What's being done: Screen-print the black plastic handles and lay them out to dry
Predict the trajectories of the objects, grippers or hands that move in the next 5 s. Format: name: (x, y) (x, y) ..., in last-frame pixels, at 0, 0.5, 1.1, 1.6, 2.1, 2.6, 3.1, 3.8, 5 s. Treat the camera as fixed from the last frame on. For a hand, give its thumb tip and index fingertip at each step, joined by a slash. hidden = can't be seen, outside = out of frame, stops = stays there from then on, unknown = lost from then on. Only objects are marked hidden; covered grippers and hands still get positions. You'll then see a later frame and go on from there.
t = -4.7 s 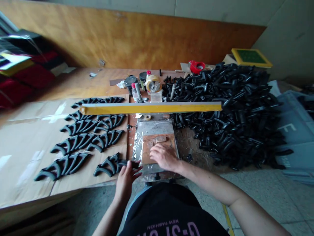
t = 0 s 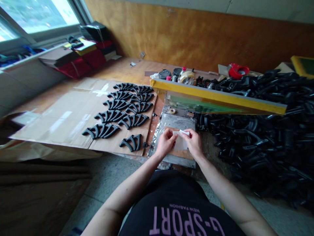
yellow-edged screen printing frame: (209, 100) (209, 100) (209, 100) (209, 100) (209, 100) (209, 100) (209, 100) (209, 100) (208, 112)
white wiping cloth: (182, 133) (186, 131) (188, 130) (188, 124) (188, 122) (188, 121) (188, 121) (187, 128) hidden
left hand: (178, 134)/(174, 136) (177, 124)/(179, 123) (185, 118)/(183, 121) (187, 109)/(183, 114) (187, 108)/(183, 113) (188, 108)/(184, 112) (187, 108)/(184, 113) (186, 114)/(184, 119) (159, 109)/(158, 110)
right hand: (181, 133)/(181, 133) (185, 126)/(185, 128) (186, 117)/(186, 119) (188, 109)/(187, 111) (187, 107)/(186, 110) (188, 107)/(187, 110) (188, 107)/(186, 110) (187, 114)/(187, 115) (190, 133)/(189, 132)

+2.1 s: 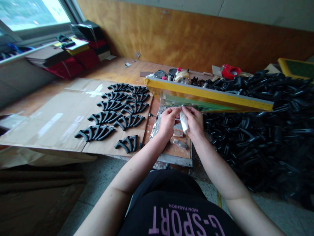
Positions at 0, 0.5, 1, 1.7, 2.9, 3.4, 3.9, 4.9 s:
yellow-edged screen printing frame: (202, 98) (202, 98) (202, 98) (202, 98) (203, 111) (198, 110) (192, 108) (195, 97)
black plastic handle: (143, 150) (143, 150) (143, 150) (143, 150) (143, 150) (143, 150) (174, 133) (289, 108)
left hand: (182, 107)/(179, 112) (183, 107)/(179, 112) (182, 107)/(179, 112) (182, 113)/(179, 118) (156, 109)/(154, 110) unknown
right hand: (182, 106)/(182, 109) (183, 106)/(182, 109) (183, 106)/(182, 109) (183, 113)/(183, 114) (186, 132)/(186, 131) (199, 144)/(198, 146) (169, 148)/(168, 145) (260, 113)/(273, 106)

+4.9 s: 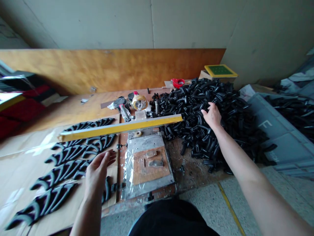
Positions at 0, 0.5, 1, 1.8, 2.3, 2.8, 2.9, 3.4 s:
yellow-edged screen printing frame: (127, 128) (127, 128) (129, 127) (134, 137) (145, 161) (145, 161) (145, 161) (135, 137)
black plastic handle: hidden hidden hidden (146, 159) hidden hidden hidden (138, 160)
ink-covered squeegee: (141, 116) (141, 116) (141, 116) (141, 116) (142, 143) (141, 158) (142, 168) (132, 124)
left hand: (111, 153)/(113, 151) (101, 144)/(104, 141) (87, 136)/(93, 135) (93, 136)/(106, 143) (127, 172)/(125, 165) unknown
right hand: (203, 110)/(208, 103) (190, 115)/(188, 113) (186, 116)/(183, 115) (161, 156)/(156, 154) (145, 145)/(144, 141) (151, 162)/(150, 164) (150, 167)/(149, 168) (168, 123)/(169, 125)

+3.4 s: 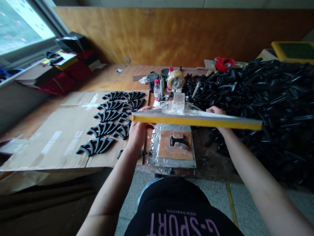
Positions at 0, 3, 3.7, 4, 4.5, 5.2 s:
yellow-edged screen printing frame: (191, 118) (181, 142) (176, 142) (176, 141) (193, 114) (197, 103)
black plastic handle: hidden hidden hidden hidden (179, 141) (119, 158)
ink-covered squeegee: (179, 102) (179, 102) (178, 142) (176, 147) (179, 98) (179, 98)
left hand: (144, 110)/(150, 110) (148, 134)/(153, 133) (155, 146)/(153, 141) (155, 146)/(152, 140) (136, 109)/(151, 110) (127, 157)/(132, 159)
right hand: (205, 111)/(205, 113) (200, 129)/(198, 128) (181, 145)/(179, 147) (177, 145)/(175, 145) (196, 122)/(197, 124) (204, 126)/(200, 124)

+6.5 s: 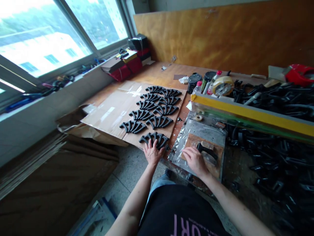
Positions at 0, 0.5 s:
right hand: (184, 152)/(181, 150) (160, 141)/(161, 141)

